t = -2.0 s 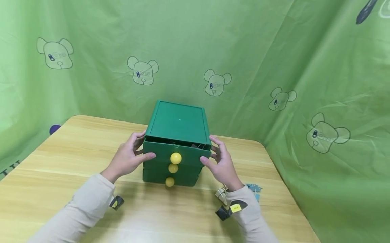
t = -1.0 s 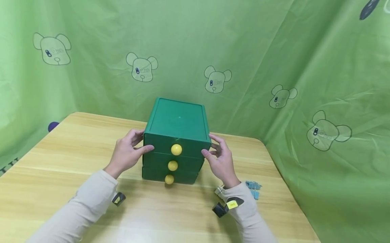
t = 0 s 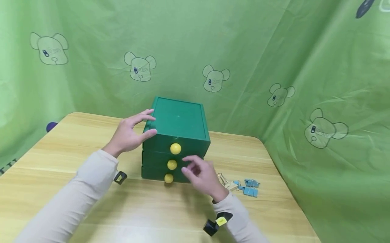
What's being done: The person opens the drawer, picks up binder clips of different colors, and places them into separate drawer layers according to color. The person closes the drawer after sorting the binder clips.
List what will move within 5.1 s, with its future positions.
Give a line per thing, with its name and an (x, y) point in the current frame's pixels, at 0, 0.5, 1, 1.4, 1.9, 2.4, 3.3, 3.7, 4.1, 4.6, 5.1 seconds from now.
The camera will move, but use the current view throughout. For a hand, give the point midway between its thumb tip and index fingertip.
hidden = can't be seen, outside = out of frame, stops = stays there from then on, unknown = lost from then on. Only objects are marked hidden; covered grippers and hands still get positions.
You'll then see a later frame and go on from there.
middle green drawer with yellow knob: (172, 162) (172, 162) (172, 164) (172, 168) (171, 176) (170, 183) (171, 191) stops
left hand: (166, 126) (173, 131) stops
right hand: (193, 164) (179, 167) (179, 167) (179, 172) (178, 184) (177, 195) (178, 202) (191, 192) (210, 180) (228, 167) (228, 180)

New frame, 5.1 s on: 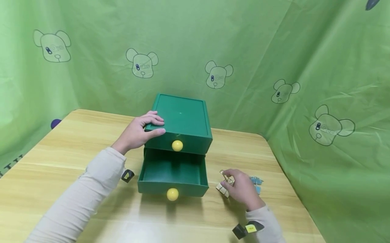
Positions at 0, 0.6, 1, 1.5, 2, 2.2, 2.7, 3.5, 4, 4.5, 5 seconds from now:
large pale yellow binder clip: (223, 190) (222, 188) (222, 188) (222, 187) (222, 186) (221, 186) (222, 185) (221, 185) (220, 185) (220, 182) (220, 179)
right hand: (231, 177) (230, 186) (231, 188) (232, 187) (230, 186) (230, 185) (230, 184) (229, 185) (227, 186) (227, 183) (227, 180)

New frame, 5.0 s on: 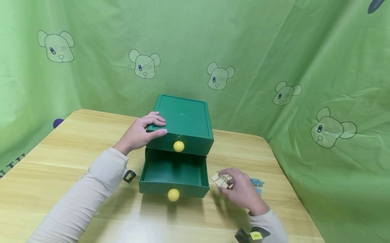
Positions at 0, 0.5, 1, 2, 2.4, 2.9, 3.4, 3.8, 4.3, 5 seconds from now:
large pale yellow binder clip: (221, 180) (222, 178) (222, 175) (214, 170) (208, 168) (199, 168) (194, 168) (191, 175) (195, 180) (195, 180)
right hand: (228, 181) (229, 178) (229, 174) (222, 169) (216, 169) (208, 168) (202, 168) (202, 167) (205, 165) (219, 163)

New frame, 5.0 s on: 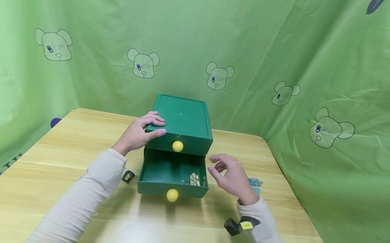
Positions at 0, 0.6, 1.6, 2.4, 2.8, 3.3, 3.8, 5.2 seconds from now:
large pale yellow binder clip: hidden (223, 180) (227, 181) (226, 178) (226, 176) (224, 174) (223, 173) (222, 171)
right hand: (218, 163) (227, 166) (232, 180) (232, 174) (232, 172) (230, 171) stops

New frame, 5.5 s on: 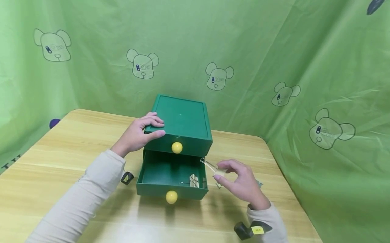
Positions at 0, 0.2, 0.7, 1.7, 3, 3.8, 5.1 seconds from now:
large pale yellow binder clip: (219, 172) (216, 172) (210, 170) (202, 168) (200, 169) (197, 170) (198, 179)
right hand: (225, 170) (223, 170) (217, 169) (210, 166) (207, 166) (204, 167) (221, 166)

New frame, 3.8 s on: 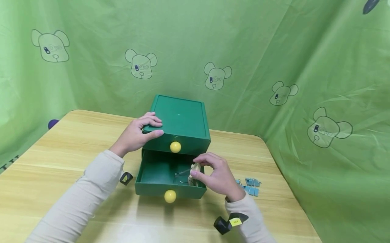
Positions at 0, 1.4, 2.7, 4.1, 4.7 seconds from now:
large pale yellow binder clip: (196, 169) (197, 178) stops
small pale yellow binder clip: (217, 185) (217, 185) (218, 183) (218, 177) (213, 168)
right hand: (202, 166) (219, 165) (224, 183) (224, 170) (221, 163)

